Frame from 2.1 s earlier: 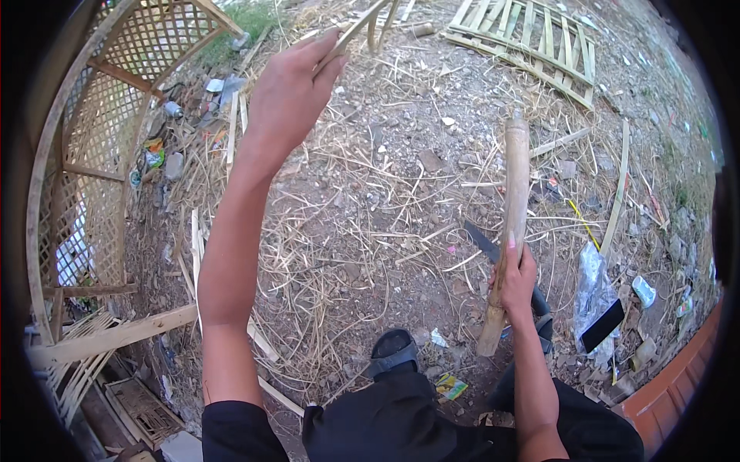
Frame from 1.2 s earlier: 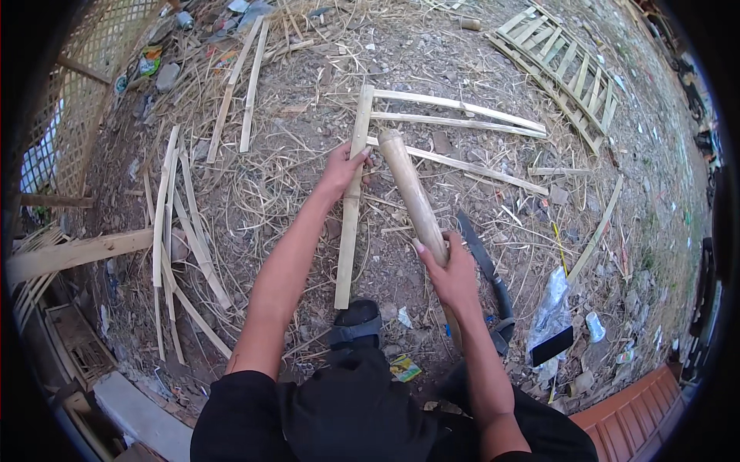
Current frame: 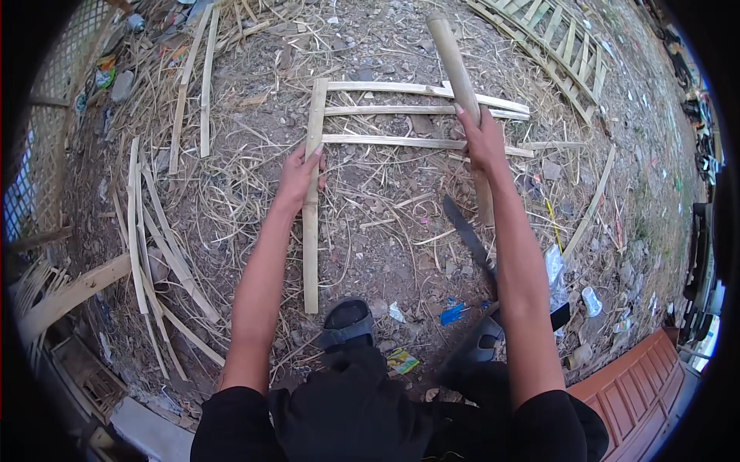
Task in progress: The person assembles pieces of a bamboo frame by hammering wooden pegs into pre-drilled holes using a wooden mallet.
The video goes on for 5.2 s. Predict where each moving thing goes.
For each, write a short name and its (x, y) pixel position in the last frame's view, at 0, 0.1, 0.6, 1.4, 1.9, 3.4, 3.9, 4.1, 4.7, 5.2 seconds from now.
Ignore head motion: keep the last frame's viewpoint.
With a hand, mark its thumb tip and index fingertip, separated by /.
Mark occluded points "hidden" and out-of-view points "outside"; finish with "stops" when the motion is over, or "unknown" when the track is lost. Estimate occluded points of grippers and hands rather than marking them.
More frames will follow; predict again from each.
bamboo frame with three slats: (316, 134) (310, 134) (314, 136) (314, 142) (314, 139) (323, 124) (326, 125) (321, 127) (432, 105) (545, 207)
thick bamboo pole mallet: (471, 115) (467, 110) (469, 116) (384, 190) (384, 152) (437, 202) (435, 207) (435, 207) (539, 195) (588, 208)
left hand: (319, 148)/(323, 148) (318, 149)/(322, 149) (319, 148)/(323, 145) (333, 183)/(318, 159) (336, 184)/(316, 160) (326, 126)/(327, 132) (327, 130)/(330, 134) (327, 133)/(329, 135) (428, 155)/(425, 110) (528, 263)/(536, 189)
right hand: (458, 109)/(467, 122) (453, 104)/(468, 117) (457, 114)/(474, 121) (381, 199)/(399, 186) (370, 176)/(391, 159) (427, 213)/(440, 217) (425, 218)/(439, 222) (425, 218)/(440, 224) (514, 212)/(512, 199) (566, 221)/(560, 205)

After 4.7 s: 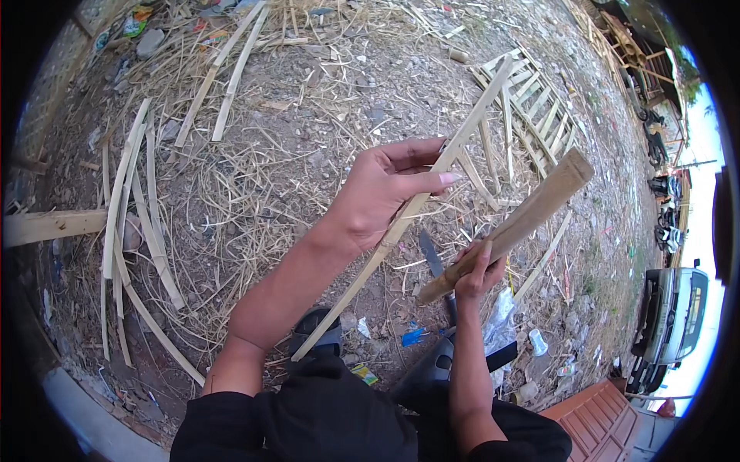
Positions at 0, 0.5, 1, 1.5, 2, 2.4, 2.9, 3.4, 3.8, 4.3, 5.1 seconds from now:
bamboo frame with three slats: (454, 147) (523, 222) (517, 225) (473, 154) (374, 111) (350, 95) (309, 101) (262, 139) (278, 136) (302, 113) (309, 9)
thick bamboo pole mallet: (506, 234) (545, 245) (540, 238) (530, 233) (515, 231) (514, 228) (446, 226) (350, 241) (353, 232) (360, 222) (459, 197)
left hand: (447, 179)/(445, 150) (510, 257)/(516, 212) (494, 251)/(504, 224) (453, 186)/(458, 151) (366, 147)/(360, 116) (343, 123)/(336, 98) (302, 127)/(300, 101) (259, 161)/(265, 147) (274, 157)/(281, 143) (298, 132)/(303, 116) (304, 50)/(298, 7)
right hand: (485, 245)/(483, 237) (527, 254)/(522, 243) (520, 248)/(517, 234) (510, 243)/(505, 230) (500, 240)/(494, 228) (495, 237)/(489, 229) (436, 229)/(437, 236) (343, 257)/(355, 260) (342, 249)/(355, 252) (348, 236)/(357, 243) (442, 209)/(433, 208)

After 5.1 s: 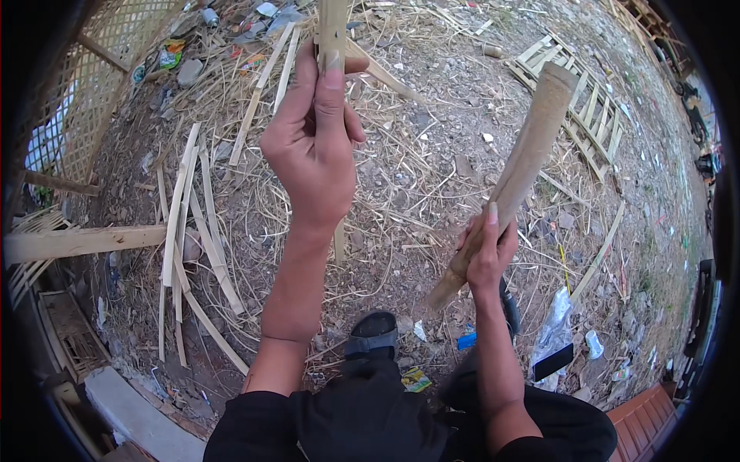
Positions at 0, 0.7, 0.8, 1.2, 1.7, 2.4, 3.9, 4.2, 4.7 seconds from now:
bamboo frame with three slats: (333, 35) (437, 211) (439, 216) (436, 218) (434, 220) (424, 225) (416, 230) (422, 226) (432, 220)
thick bamboo pole mallet: (509, 196) (567, 238) (550, 239) (501, 246) (478, 252) (484, 278) (480, 268) (484, 264) (497, 251)
left hand: (336, 73)/(323, 34) (414, 223)/(438, 205) (417, 230)/(438, 211) (421, 235)/(434, 217) (429, 232)/(428, 196) (429, 248)/(435, 189) (429, 251)/(433, 190) unknown
right hand: (493, 209)/(486, 209) (568, 233)/(558, 232) (545, 234)/(537, 236) (491, 247)/(488, 255) (469, 263)/(478, 266) (491, 308)/(503, 288) (496, 284)/(507, 273) (497, 282)/(511, 273) (503, 282)/(514, 272)

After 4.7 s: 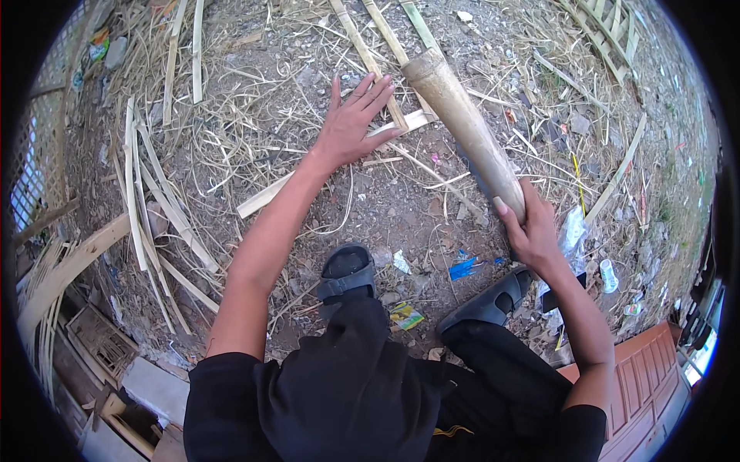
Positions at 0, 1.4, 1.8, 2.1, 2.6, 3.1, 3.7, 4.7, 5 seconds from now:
bamboo frame with three slats: (399, 125) (398, 122) (405, 121) (414, 119) (388, 128) (409, 121) (400, 124) stops
thick bamboo pole mallet: (486, 162) (474, 176) (448, 202) (451, 193) (452, 205) (433, 203) (427, 207) (404, 212) (427, 231)
left hand: (403, 144)/(392, 86) (394, 127)/(392, 90) (392, 150)/(393, 94) (393, 156)/(394, 92) (394, 144)/(393, 91) (383, 169)/(392, 90) (377, 175)/(387, 90) (385, 167)/(389, 87) (391, 143)/(390, 89)
right hand: (496, 204)/(511, 189) (483, 212)/(499, 207) (458, 235)/(478, 219) (453, 224)/(475, 217) (450, 232)/(466, 228) (438, 239)/(456, 233) (438, 246)/(456, 234) (434, 252)/(456, 245) (441, 272)/(457, 261)

